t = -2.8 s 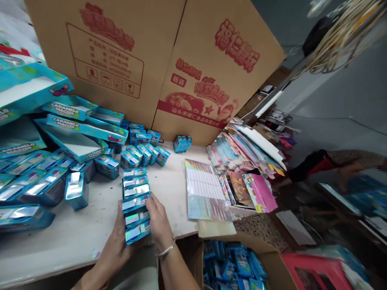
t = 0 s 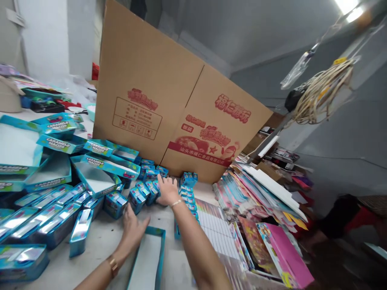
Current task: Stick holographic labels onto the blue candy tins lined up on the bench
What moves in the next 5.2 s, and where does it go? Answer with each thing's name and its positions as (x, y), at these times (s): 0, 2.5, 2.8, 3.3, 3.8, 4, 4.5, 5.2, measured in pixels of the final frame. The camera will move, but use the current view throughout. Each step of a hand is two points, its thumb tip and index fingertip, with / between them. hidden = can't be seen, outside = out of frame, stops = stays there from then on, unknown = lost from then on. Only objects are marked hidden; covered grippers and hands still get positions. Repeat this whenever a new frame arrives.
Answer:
teal cardboard display tray: (147, 259) (147, 259) (147, 259) (147, 259) (147, 259) (147, 259) (147, 259) (145, 284)
bunch of four blue candy tins: (144, 193) (151, 253) (150, 256) (153, 245) stops
blue candy tin: (115, 204) (115, 204) (115, 204) (115, 204) (117, 214) (126, 218) outside outside
blue candy tin: (167, 195) (167, 195) (167, 195) (167, 195) (166, 196) (172, 188) outside outside
left hand: (149, 213)/(131, 201) (163, 214)/(158, 226) (161, 217)/(161, 220) (142, 218)/(145, 200) (117, 201)/(122, 208) (105, 205)/(129, 211) outside outside
right hand: (157, 202)/(158, 177) (133, 289)/(160, 240) (134, 286)/(170, 238) (171, 234)/(180, 211) (171, 195)/(166, 191) (174, 194)/(176, 189) outside/(139, 281) outside

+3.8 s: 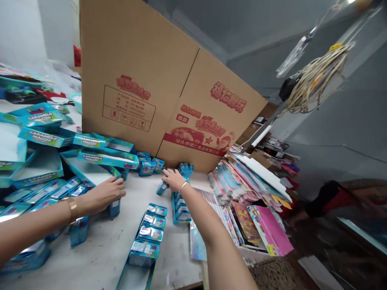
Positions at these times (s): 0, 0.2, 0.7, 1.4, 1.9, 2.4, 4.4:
teal cardboard display tray: (139, 266) (139, 266) (139, 266) (145, 264) (138, 273) (136, 278) (186, 199)
blue candy tin: (114, 205) (123, 209) outside outside (141, 284) (138, 287) (197, 202)
blue candy tin: (163, 186) (168, 178) (138, 272) (154, 276) (148, 263) (143, 265) (195, 194)
left hand: (113, 193)/(119, 199) (101, 197)/(126, 202) outside outside (123, 247)/(130, 228) (126, 263)/(134, 236) (179, 208)/(172, 195)
right hand: (168, 185)/(162, 181) (170, 184)/(172, 179) outside/(139, 262) outside/(163, 270) outside/(152, 273) outside/(167, 260) (217, 201)/(213, 195)

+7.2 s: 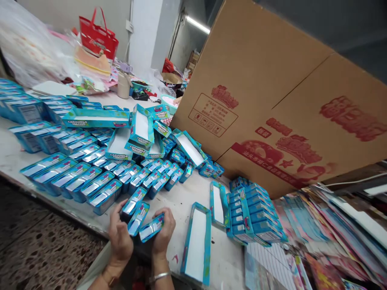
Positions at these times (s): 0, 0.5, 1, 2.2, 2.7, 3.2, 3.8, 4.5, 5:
bunch of four blue candy tins: (139, 217) (117, 208) (118, 208) (195, 227) (212, 216) (207, 225) (206, 222) (206, 212) (206, 212)
pair of blue candy tins: hidden hidden hidden hidden hidden hidden (154, 184) (154, 184) (155, 196)
left hand: (121, 217)/(126, 199) (95, 223)/(83, 203) (131, 244)/(80, 210) unknown
right hand: (168, 210)/(155, 215) (147, 205)/(139, 192) (153, 195)/(129, 192) (221, 232)/(191, 200) (235, 223)/(216, 204) unknown

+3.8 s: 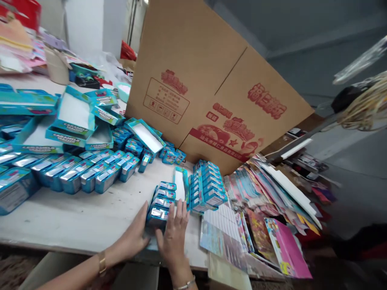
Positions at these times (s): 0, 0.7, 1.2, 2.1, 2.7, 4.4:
teal cardboard display tray: (155, 237) (155, 237) (155, 237) (155, 237) (154, 223) (182, 191)
bunch of four blue candy tins: (162, 205) (162, 196) (162, 196) (162, 196) (166, 191) (187, 177)
pair of blue candy tins: (99, 176) (99, 176) (100, 191) (151, 226) (152, 226) (186, 193)
left hand: (145, 232)/(147, 201) (102, 200)/(78, 187) (101, 198)/(88, 185) (147, 238)/(147, 213) (150, 239)/(149, 214) (108, 201)/(95, 184)
right hand: (160, 225)/(172, 202) (113, 198)/(113, 174) (106, 193)/(100, 180) (153, 244)/(159, 209) (153, 245)/(155, 203) (137, 206)/(133, 192)

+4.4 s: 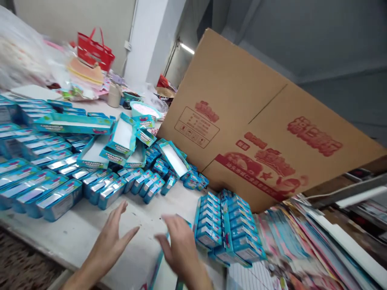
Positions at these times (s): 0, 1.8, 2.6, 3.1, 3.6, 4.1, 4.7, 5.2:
bunch of four blue candy tins: (144, 183) (142, 187) (188, 231) (186, 229) (188, 232) (185, 236) stops
blue candy tin: hidden hidden (130, 176) (130, 176) (130, 176) (112, 182) (141, 181) (165, 283)
blue candy tin: (169, 184) (169, 184) (169, 184) (169, 184) (169, 184) (170, 186) (170, 187) (197, 247)
right hand: (160, 237)/(158, 220) (147, 168)/(139, 172) (203, 217)/(194, 209) (195, 216)/(190, 210) (183, 215)/(190, 203) (169, 197)/(168, 188) (176, 184)/(173, 183) (205, 260)/(209, 243)

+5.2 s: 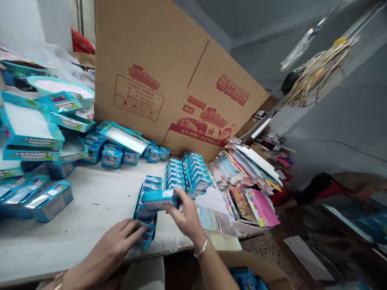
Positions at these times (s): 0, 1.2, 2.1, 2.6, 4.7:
teal cardboard display tray: (144, 222) (141, 219) (171, 180) (183, 178) hidden
bunch of four blue candy tins: (149, 191) (148, 192) (166, 162) (181, 172) (181, 172)
blue candy tin: (143, 234) (141, 229) (171, 188) (189, 179) hidden
blue candy tin: (160, 199) (144, 213) (173, 177) (188, 172) hidden
left hand: (126, 235)/(149, 228) (141, 232)/(132, 206) (176, 194)/(171, 180) (170, 192)/(155, 178) outside
right hand: (164, 203)/(167, 192) (150, 212)/(153, 193) (188, 177)/(186, 169) (170, 189)/(169, 182) outside

